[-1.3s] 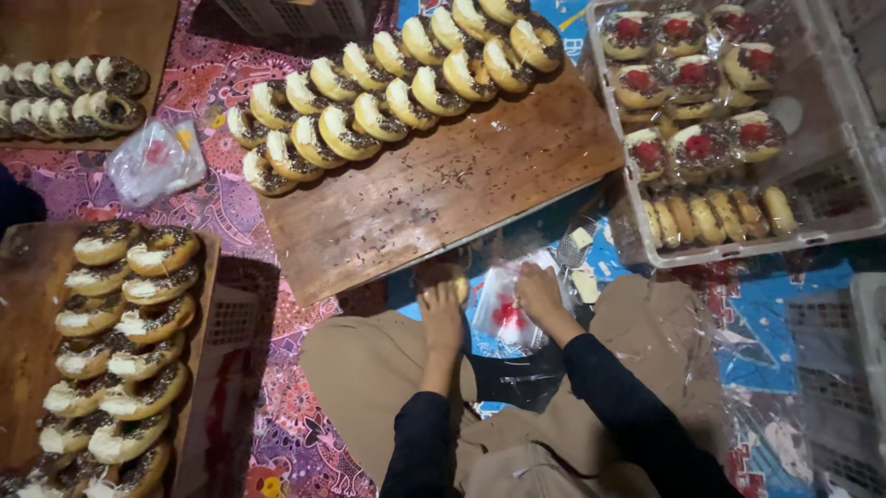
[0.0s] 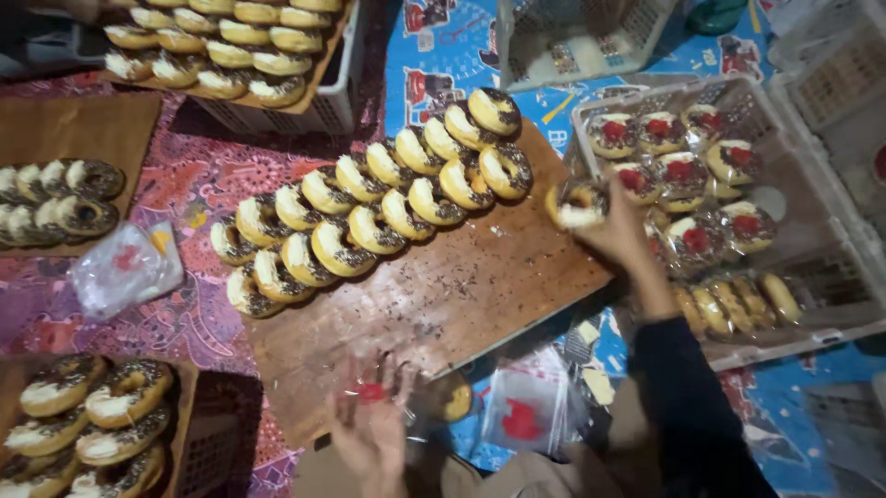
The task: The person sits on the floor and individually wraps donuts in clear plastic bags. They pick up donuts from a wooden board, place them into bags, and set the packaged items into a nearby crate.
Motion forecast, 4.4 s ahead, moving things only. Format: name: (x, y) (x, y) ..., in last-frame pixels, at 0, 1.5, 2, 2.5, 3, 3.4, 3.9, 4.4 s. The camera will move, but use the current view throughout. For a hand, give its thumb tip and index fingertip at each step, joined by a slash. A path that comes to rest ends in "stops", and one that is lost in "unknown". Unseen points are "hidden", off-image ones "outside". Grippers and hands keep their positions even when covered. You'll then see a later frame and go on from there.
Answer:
chocolate and cream donut: (577, 205) outside (428, 475) outside outside (452, 456) (377, 476) (399, 484)
clear plastic bag with red logo: (371, 394) outside (414, 485) outside outside (453, 470) (377, 478) (399, 485)
clear plastic bag with red logo: (522, 415) (522, 415) (522, 415) (522, 415) (522, 415) (522, 415) (522, 415) (519, 435)
left hand: (328, 393)/(351, 352) outside/(458, 486) (406, 468)/(432, 419) outside/(504, 485) outside/(459, 492) outside outside outside
right hand: (566, 228)/(600, 164) outside outside outside/(500, 487) (579, 453)/(570, 435) (446, 492)/(455, 424) (418, 447)/(417, 438) (509, 426)/(512, 411)

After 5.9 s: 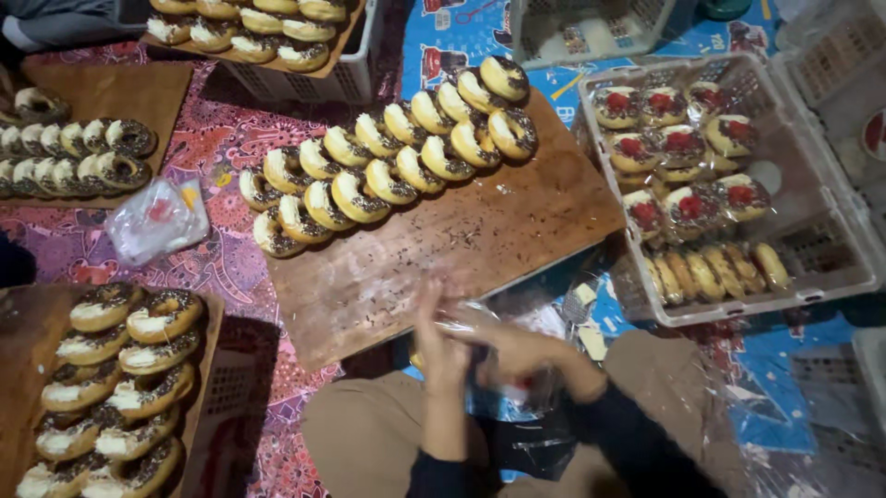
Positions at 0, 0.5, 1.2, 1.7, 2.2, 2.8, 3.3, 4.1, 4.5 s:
chocolate and cream donut: (512, 134) (548, 182) (496, 376) (495, 428) (446, 442) (512, 448) outside (418, 461) (351, 427)
clear plastic bag with red logo: (496, 353) (364, 330) (412, 344) (411, 434) (434, 460) (507, 458) outside (417, 476) (354, 428)
left hand: (430, 296)/(420, 283) (322, 337)/(352, 307) (378, 344)/(387, 315) (384, 394)/(364, 353) (408, 420)/(403, 351) (446, 397)/(416, 376) (521, 443)/(518, 430) (379, 423)/(393, 409) (312, 460)/(313, 456)
right hand: (489, 316)/(484, 266) (542, 206)/(583, 147) (479, 397)/(544, 303) (481, 444)/(531, 315) (458, 465)/(499, 353) (511, 435)/(501, 414) (527, 453)/(522, 436) (435, 436)/(423, 407) (393, 407)/(395, 413)

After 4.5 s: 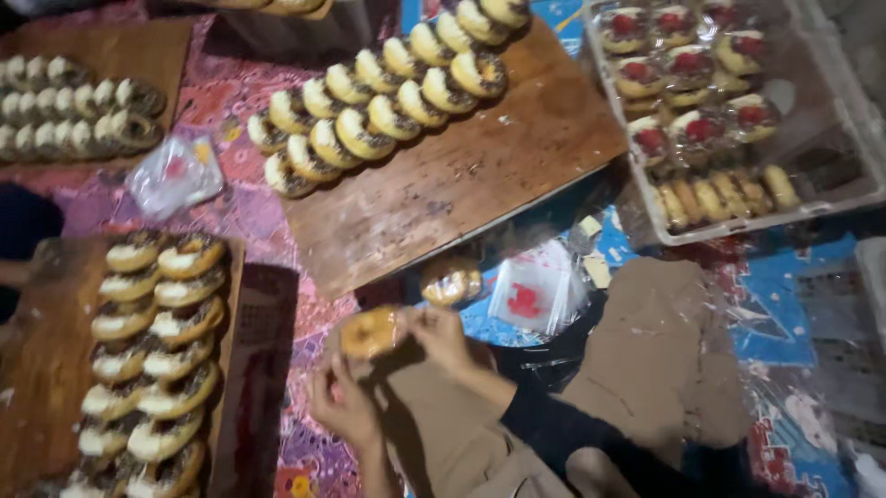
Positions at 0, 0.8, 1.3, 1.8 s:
chocolate and cream donut: (450, 281) (464, 279) (457, 287) (661, 207)
chocolate and cream donut: (371, 332) (720, 192) (695, 188) (720, 159)
clear plastic bag with red logo: (450, 281) (464, 279) (457, 287) (661, 207)
clear plastic bag with red logo: (374, 332) (719, 196) (695, 188) (720, 159)
left hand: (336, 360)/(338, 359) (478, 299)/(459, 266) (465, 304)/(447, 271) (631, 221)/(655, 212)
right hand: (410, 320)/(412, 326) (722, 187)/(754, 166) (703, 186)/(728, 180) (671, 233)/(710, 170)

